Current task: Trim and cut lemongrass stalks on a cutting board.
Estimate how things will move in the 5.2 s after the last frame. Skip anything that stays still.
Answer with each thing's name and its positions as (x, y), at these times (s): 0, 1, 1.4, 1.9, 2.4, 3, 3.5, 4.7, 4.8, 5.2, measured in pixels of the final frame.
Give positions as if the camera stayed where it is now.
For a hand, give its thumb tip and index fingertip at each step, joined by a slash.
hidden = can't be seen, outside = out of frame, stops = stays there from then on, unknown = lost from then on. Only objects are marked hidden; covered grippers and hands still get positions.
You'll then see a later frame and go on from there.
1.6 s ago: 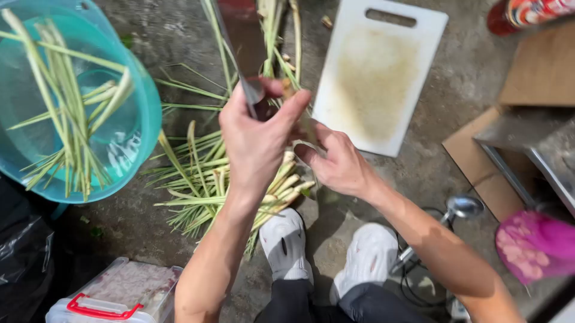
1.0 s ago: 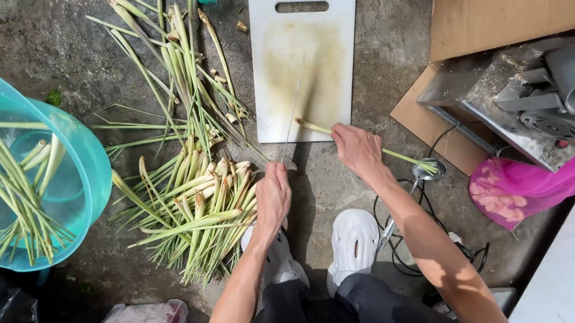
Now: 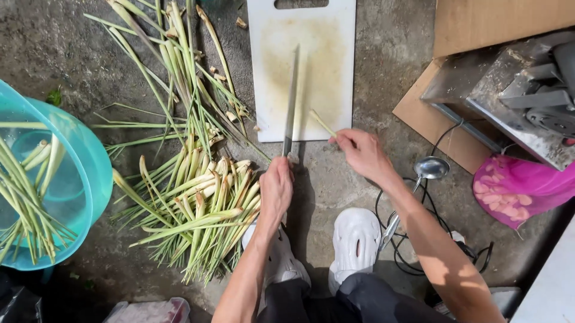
large steel knife: (292, 106) outside (262, 120) (303, 116) (311, 99) (306, 113) (296, 119) hidden hidden (151, 126)
lemongrass stalk: (337, 137) (25, 177) stops
lemongrass stalk: hidden (216, 184) (370, 143) (343, 149) (342, 145) (343, 180) (310, 180) outside outside outside
left hand: (283, 159)/(288, 171) (5, 274)/(3, 269) (251, 188)/(261, 188) (294, 169)/(290, 173) (295, 168)/(291, 166) (294, 160)/(289, 169) (318, 175)/(309, 165) outside unknown
right hand: (340, 141)/(333, 142) (237, 150)/(233, 147) (344, 114)/(338, 70) (317, 132)/(322, 132) (321, 137)/(324, 133) (329, 146)/(320, 149) (310, 161)/(305, 161) (251, 191)/(249, 181) (249, 194)/(247, 188) (240, 189)/(242, 188)

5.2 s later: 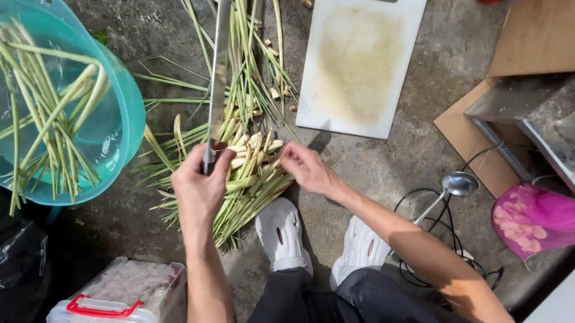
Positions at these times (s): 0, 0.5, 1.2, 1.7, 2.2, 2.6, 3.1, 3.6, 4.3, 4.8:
large steel knife: (218, 76) (304, 77) (363, 106) (361, 99) (346, 80) (340, 79) (206, 10) (325, 52) stops
thin brown-tipped lemongrass stalk: (262, 181) (415, 136) (418, 144) (419, 145) (363, 140) (351, 161) (356, 152) (339, 162) (359, 175) (361, 165)
left hand: (225, 156)/(221, 150) (292, 152)/(296, 154) (338, 151)/(333, 158) (336, 143)/(331, 153) (363, 155)/(353, 151) (354, 150)/(349, 155) (254, 63)/(251, 71) (338, 117)/(336, 116) (348, 122)/(346, 124) (346, 125)/(346, 129)
right hand: (283, 164)/(283, 163) (384, 105)/(383, 91) (375, 126)/(377, 122) (377, 125)/(379, 122) (365, 134)/(363, 127) (353, 141)/(353, 135) (358, 138)/(349, 130) (344, 151)/(338, 143) (352, 132)/(352, 136) (355, 134)/(360, 133)

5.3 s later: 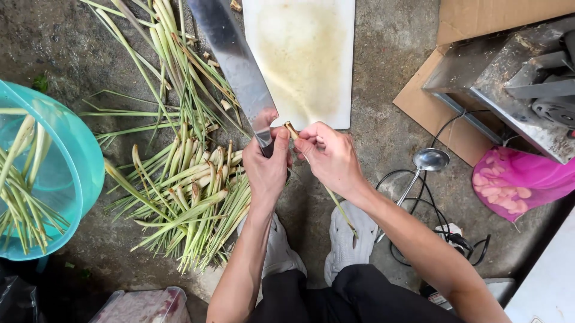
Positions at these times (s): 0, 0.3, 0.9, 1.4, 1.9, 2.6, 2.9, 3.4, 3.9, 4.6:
large steel knife: (238, 72) (239, 72) (272, 72) (136, 51) (211, 56) outside outside outside (267, 88) (286, 89)
thin brown-tipped lemongrass stalk: (322, 178) (310, 180) (303, 161) (320, 124) (300, 154) outside hidden hidden hidden hidden
thick lemongrass stalk: hidden hidden hidden (178, 220) (178, 220) (178, 220) (180, 217) (341, 102) (329, 145) (351, 131)
thin lemongrass stalk: hidden hidden hidden hidden hidden hidden (174, 222) (344, 134) (341, 156) (363, 137)
left hand: (286, 129)/(287, 128) (284, 129)/(286, 127) (295, 132)/(292, 137) (195, 99)/(200, 105) (224, 102)/(222, 109) outside outside (48, 179)/(86, 188) (256, 154)/(268, 165) (275, 155)/(279, 151)
right hand: (298, 141)/(301, 140) (297, 141)/(299, 142) (303, 131)/(304, 134) (367, 82)/(354, 85) (347, 70)/(339, 78) (206, 212)/(213, 195) (207, 200)/(206, 195) (339, 68)/(330, 25) (305, 124)/(303, 113) (323, 121)/(316, 106)

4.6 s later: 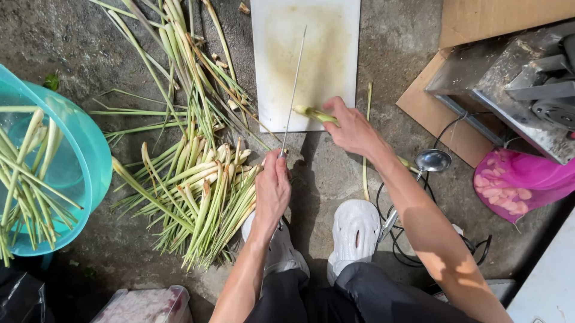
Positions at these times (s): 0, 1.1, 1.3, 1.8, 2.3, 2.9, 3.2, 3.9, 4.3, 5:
large steel knife: (294, 94) (311, 97) (287, 92) (281, 81) (289, 90) (150, 60) (177, 61) (226, 96) (237, 94) (258, 91)
thick lemongrass stalk: (355, 136) (357, 138) (340, 155) (309, 151) (314, 150) (352, 132) (322, 142) (253, 145) (190, 144) (41, 142)
thin lemongrass stalk: (367, 144) (367, 144) (367, 144) (367, 144) (367, 144) (367, 144) (367, 144) (367, 144) (367, 144) (353, 97)
left hand: (283, 159)/(286, 155) (292, 145)/(287, 154) (296, 148)/(295, 156) (307, 149)/(303, 151) (310, 152)/(304, 157) (212, 108)/(203, 114) (222, 112)/(209, 114) (255, 169)/(255, 167) outside/(5, 223) (277, 165)/(276, 167)
right hand: (328, 126)/(321, 112) (326, 122)/(332, 115) (326, 132)/(320, 124) (304, 145)/(310, 129) (317, 135)/(310, 129) (334, 126)/(333, 113) (319, 129)/(315, 117) (330, 130)/(332, 126) (361, 137)/(370, 136) (361, 93)/(359, 93)

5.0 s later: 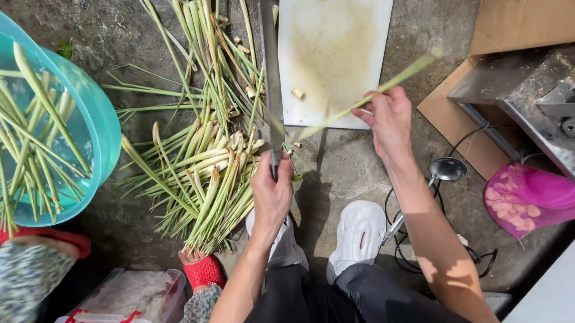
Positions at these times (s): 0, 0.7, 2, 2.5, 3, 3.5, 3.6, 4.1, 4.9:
large steel knife: (272, 85) (313, 106) (311, 97) (62, 109) (193, 109) (288, 108) (306, 112) (270, 100) (316, 105)
thin lemongrass stalk: (368, 97) (403, 129) (384, 129) (104, 157) outside outside hidden hidden hidden
lemongrass stalk: hidden hidden hidden hidden (233, 208) (407, 137) (432, 142) (374, 156) (380, 140)
left hand: (287, 162)/(286, 165) (293, 152)/(297, 162) (307, 149)/(307, 155) (144, 174)/(143, 176) unknown
right hand: (377, 93)/(375, 93) (405, 128)/(412, 126) (396, 129)/(398, 128) (264, 188)/(270, 212) (253, 174)/(253, 167) (470, 98)/(453, 83) (459, 110)/(458, 81) (340, 135)/(340, 125) (338, 119)/(337, 116)

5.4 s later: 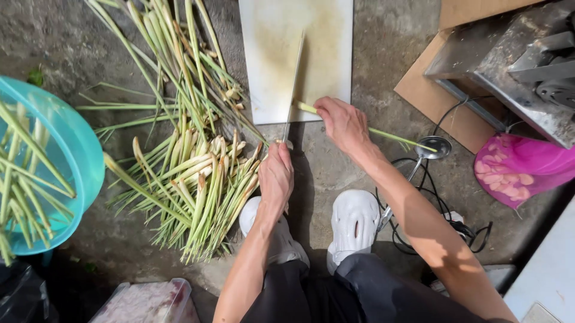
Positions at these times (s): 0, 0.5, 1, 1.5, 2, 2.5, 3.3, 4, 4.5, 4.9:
large steel knife: (294, 92) (285, 90) (304, 83) (300, 97) (193, 121) outside (234, 88) (290, 89) (297, 71) (300, 82)
lemongrass stalk: (364, 128) (361, 141) (368, 131) (363, 141) (246, 182) outside hidden hidden hidden hidden
thick brown-tipped lemongrass stalk: hidden hidden hidden hidden hidden (196, 215) (361, 79) (340, 129) (341, 124) (342, 122)
left hand: (283, 147)/(283, 156) (276, 152)/(283, 163) (286, 155)/(286, 158) (285, 150)/(285, 160) (239, 200)/(236, 190) outside (244, 167)/(247, 169) (278, 152)/(278, 160) (283, 146)/(282, 148) (286, 140)/(283, 150)
right hand: (321, 113)/(320, 110) (321, 124)/(322, 119) (318, 120)/(321, 118) (328, 121)/(327, 124) (272, 121)/(262, 124) (201, 205)/(184, 198) (385, 66)/(393, 54) (321, 111)/(321, 107) (323, 110)/(324, 107) (323, 118)/(325, 110)

